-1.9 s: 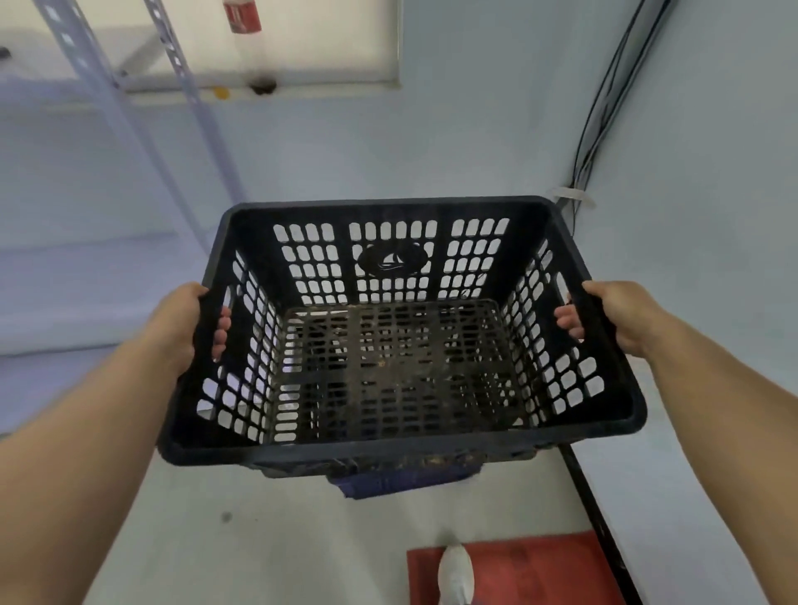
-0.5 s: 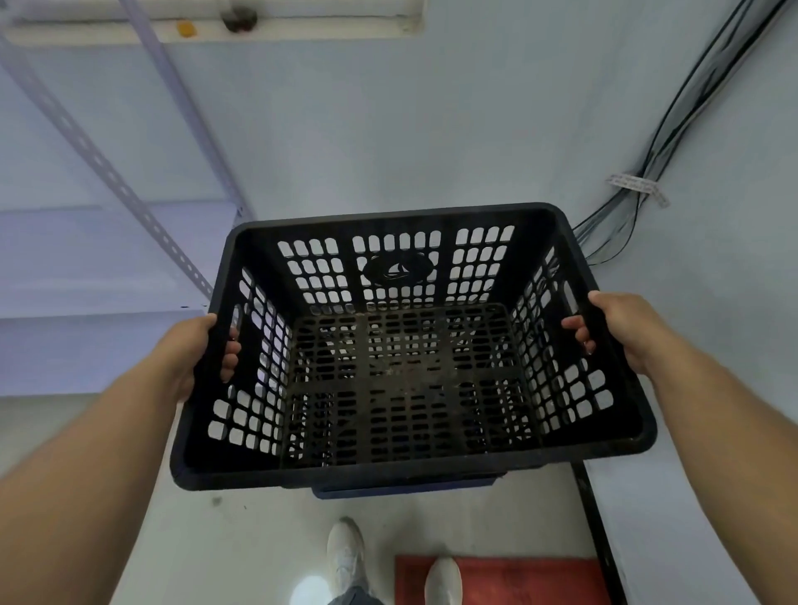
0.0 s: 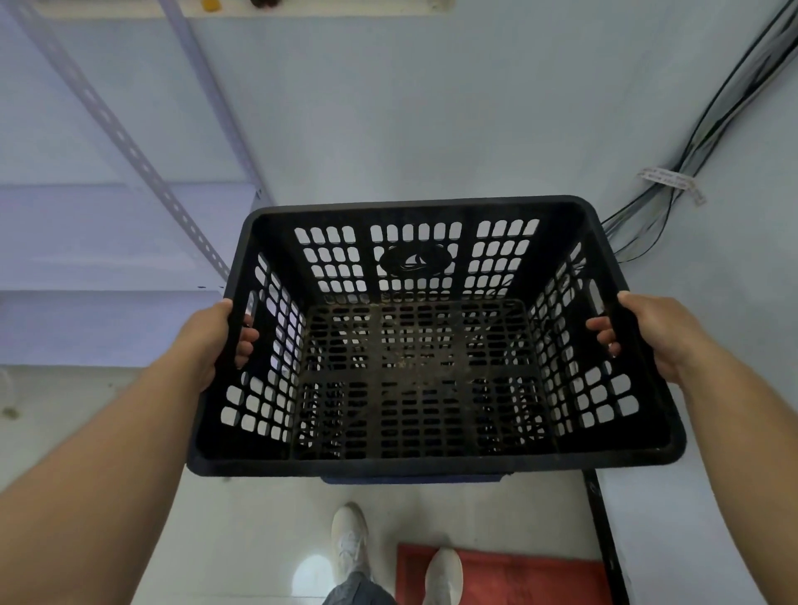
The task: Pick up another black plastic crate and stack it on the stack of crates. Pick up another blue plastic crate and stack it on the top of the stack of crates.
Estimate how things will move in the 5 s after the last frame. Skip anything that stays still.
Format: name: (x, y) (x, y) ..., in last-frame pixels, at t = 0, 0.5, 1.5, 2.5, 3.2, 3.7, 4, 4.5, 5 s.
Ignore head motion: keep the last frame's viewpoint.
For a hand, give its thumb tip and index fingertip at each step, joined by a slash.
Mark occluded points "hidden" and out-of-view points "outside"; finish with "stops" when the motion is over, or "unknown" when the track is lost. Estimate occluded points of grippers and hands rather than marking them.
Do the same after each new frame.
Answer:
black plastic crate: (424, 339) (417, 339) (419, 324) (434, 306) (434, 306) (434, 306) hidden hidden hidden
left hand: (233, 300)/(256, 320) (232, 302)/(255, 323) (361, 485)/(342, 444) (312, 438)/(343, 389) outside unknown
right hand: (617, 294)/(597, 310) (618, 296)/(599, 306) (429, 479)/(462, 458) (648, 521)/(579, 469) unknown

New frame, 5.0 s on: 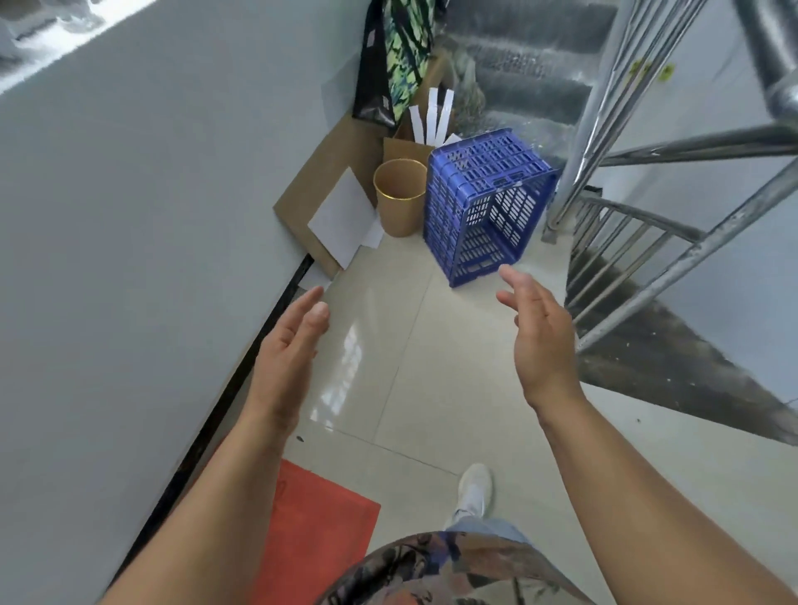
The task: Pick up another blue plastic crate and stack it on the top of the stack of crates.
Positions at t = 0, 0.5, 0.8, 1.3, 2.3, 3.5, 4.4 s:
blue plastic crate: (486, 206) (486, 206) (486, 206) (486, 206) (484, 190) (448, 242) (380, 306)
left hand: (324, 304)/(325, 282) (526, 170)/(511, 160) (504, 130)/(498, 124) (467, 66)/(464, 69) (459, 145)/(457, 158) (350, 253)/(360, 260) (268, 358)/(280, 359)
right hand: (520, 273)/(496, 261) (661, 173)/(632, 166) (627, 130)/(601, 131) (543, 86)/(547, 76) (506, 180)/(499, 176) (414, 229)/(424, 235) (320, 311)/(336, 314)

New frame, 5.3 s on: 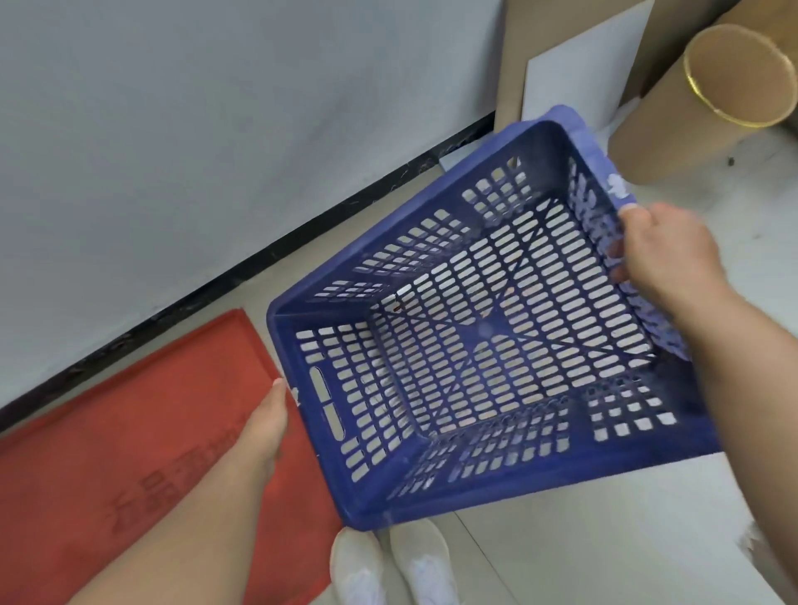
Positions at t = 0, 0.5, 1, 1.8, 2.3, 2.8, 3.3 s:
blue plastic crate: (486, 331) (456, 352) (330, 433) (30, 588) (23, 591) outside outside
left hand: (277, 376)/(287, 391) (262, 360)/(301, 376) (69, 491)/(137, 502) outside outside outside unknown
right hand: (623, 201)/(609, 238) (601, 261)/(597, 266) (485, 319)/(478, 328) (190, 437)/(183, 462) (185, 443)/(175, 469) (105, 436)/(101, 467) outside

